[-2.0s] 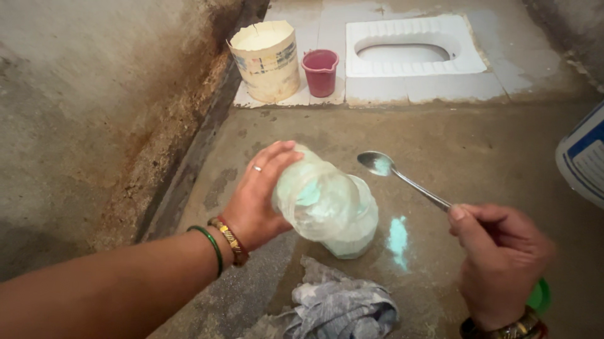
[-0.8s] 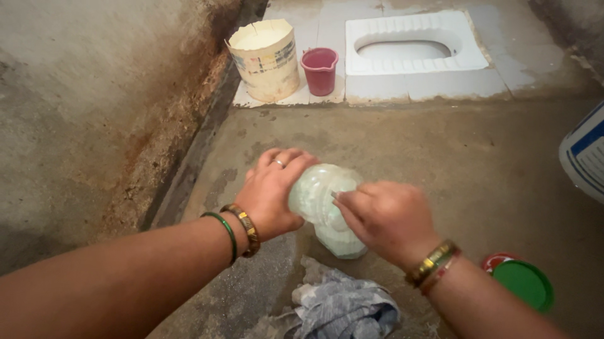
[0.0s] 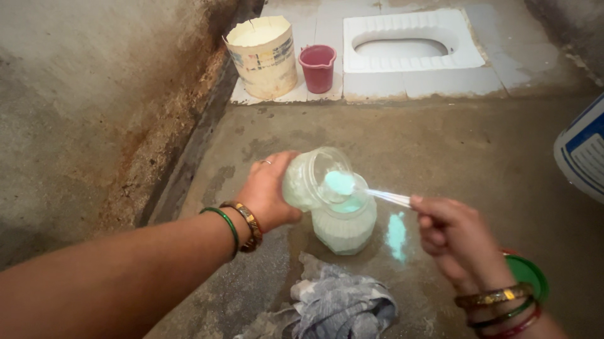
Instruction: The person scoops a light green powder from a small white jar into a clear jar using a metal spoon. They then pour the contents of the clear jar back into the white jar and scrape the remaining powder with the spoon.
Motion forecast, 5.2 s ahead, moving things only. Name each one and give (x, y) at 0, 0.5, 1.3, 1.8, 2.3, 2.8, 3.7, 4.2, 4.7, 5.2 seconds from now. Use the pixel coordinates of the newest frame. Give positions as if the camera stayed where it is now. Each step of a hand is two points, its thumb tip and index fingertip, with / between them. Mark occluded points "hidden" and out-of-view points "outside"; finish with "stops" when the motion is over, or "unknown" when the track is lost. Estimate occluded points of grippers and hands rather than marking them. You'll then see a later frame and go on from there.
clear jar: (313, 180) (302, 179) (310, 180) (306, 178) (300, 178) (304, 180) (285, 177) (292, 183) (297, 184) (299, 185)
metal spoon: (376, 193) (379, 191) (385, 199) (362, 209) (363, 202) (334, 190) (377, 191) (360, 187) (322, 196) (329, 195)
left hand: (297, 215)/(297, 156) (287, 213)/(286, 156) (272, 190)/(309, 148) (276, 201)/(303, 145) (274, 204)/(296, 147) (274, 203)/(297, 148) (268, 212)/(272, 154) (278, 214)/(283, 151) (278, 214)/(291, 151) (279, 215)/(288, 154)
right hand: (417, 201)/(429, 217) (414, 213)/(412, 210) (423, 217)/(424, 219) (386, 225)/(391, 223) (390, 216)/(394, 216) (330, 192)/(334, 191) (414, 205)/(409, 210) (393, 203)/(397, 201) (316, 201)/(322, 199) (350, 193)/(357, 202)

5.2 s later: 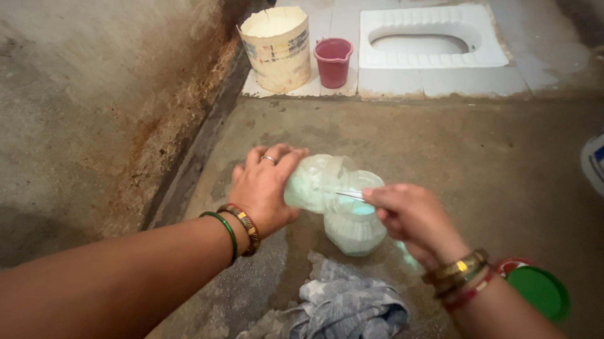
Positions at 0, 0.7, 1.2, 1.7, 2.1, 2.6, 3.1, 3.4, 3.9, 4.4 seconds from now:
clear jar: (316, 183) (300, 180) (309, 184) (338, 187) (344, 185) (307, 167) (311, 164) (321, 166) (357, 167) (370, 155)
metal spoon: (346, 194) (392, 198) (403, 188) (369, 190) (342, 191) (391, 181) (395, 208) (412, 196) (437, 201) (445, 206)
left hand: (294, 213)/(306, 150) (282, 210)/(289, 150) (296, 207)/(298, 149) (309, 209)/(335, 152) (319, 212)/(341, 149) (290, 199)/(295, 137) (290, 194)/(301, 132) (296, 194)/(318, 133) (325, 158)/(370, 140) (367, 182)/(406, 168)
right hand: (369, 193)/(375, 203) (419, 214)/(421, 215) (442, 208)/(442, 206) (365, 197)/(372, 199) (357, 187)/(368, 197) (431, 189)/(448, 205) (414, 229)/(424, 231) (446, 212)/(447, 215) (470, 215)/(469, 213) (477, 223)/(476, 222)

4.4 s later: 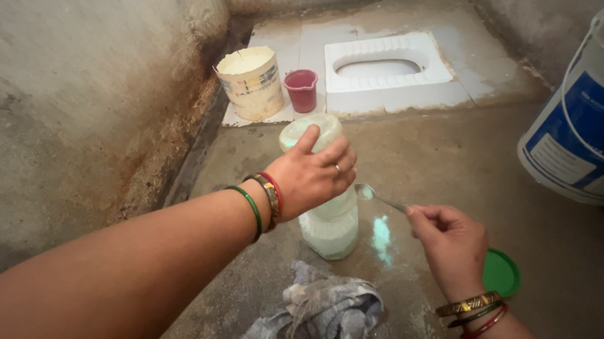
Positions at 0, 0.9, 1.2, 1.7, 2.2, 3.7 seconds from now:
clear jar: (321, 165) (421, 166) (435, 200) (424, 211) (425, 205) (425, 205)
metal spoon: (389, 202) (444, 171) (434, 191) (417, 206) (416, 197) hidden
green lid: (499, 273) (499, 273) (499, 273) (514, 284) (556, 291) hidden
red lid: (462, 245) (462, 245) (462, 245) (462, 245) (462, 261) (297, 192)
left hand: (319, 186)/(350, 172) (391, 202)/(395, 138) (431, 228)/(407, 184) (425, 240)/(381, 198) (406, 240)/(416, 193) (342, 230)/(324, 189)
right hand: (413, 212)/(415, 212) (482, 175)/(475, 169) (482, 245)/(489, 230) (528, 277)/(511, 257) (469, 290)/(463, 281) (297, 219)/(297, 185)

